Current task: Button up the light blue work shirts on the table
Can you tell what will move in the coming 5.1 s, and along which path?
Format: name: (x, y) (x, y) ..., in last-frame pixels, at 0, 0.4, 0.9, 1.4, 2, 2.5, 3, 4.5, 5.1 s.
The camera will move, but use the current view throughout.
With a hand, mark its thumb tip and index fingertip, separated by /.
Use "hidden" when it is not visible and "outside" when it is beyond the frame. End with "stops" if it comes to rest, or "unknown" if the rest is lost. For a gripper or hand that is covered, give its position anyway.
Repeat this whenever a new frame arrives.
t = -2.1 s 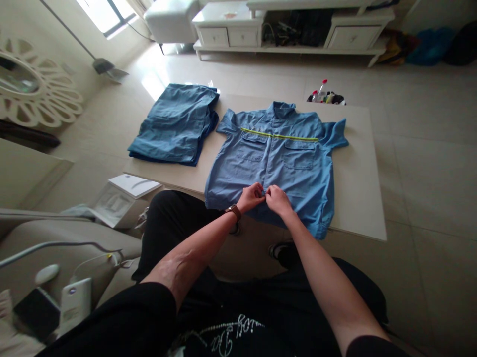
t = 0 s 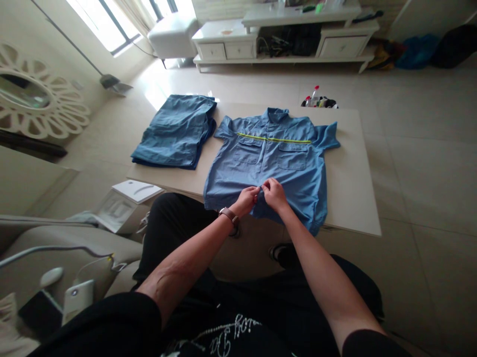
left hand: (264, 184)/(258, 192) (266, 193)/(261, 195) (253, 195)/(253, 184) (251, 222)/(255, 198) (266, 191)/(267, 187) stops
right hand: (264, 187)/(263, 189) (264, 187)/(265, 190) (266, 194)/(265, 191) (260, 197)/(260, 188) (272, 192)/(273, 183) (271, 192)/(270, 188) (270, 191)/(269, 189) (274, 188)/(268, 189) (272, 187)/(267, 189)

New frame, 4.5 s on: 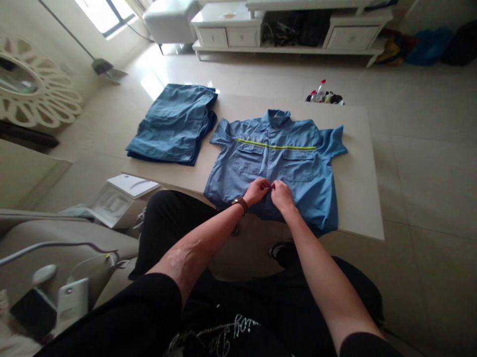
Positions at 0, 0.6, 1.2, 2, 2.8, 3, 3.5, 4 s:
light blue work shirt with yellow stripe: (274, 169) (274, 169) (273, 170) (272, 180) stops
left hand: (267, 190)/(269, 189) (267, 190)/(269, 189) (267, 189)/(267, 190) (259, 212)/(263, 195) (268, 188)/(268, 186) stops

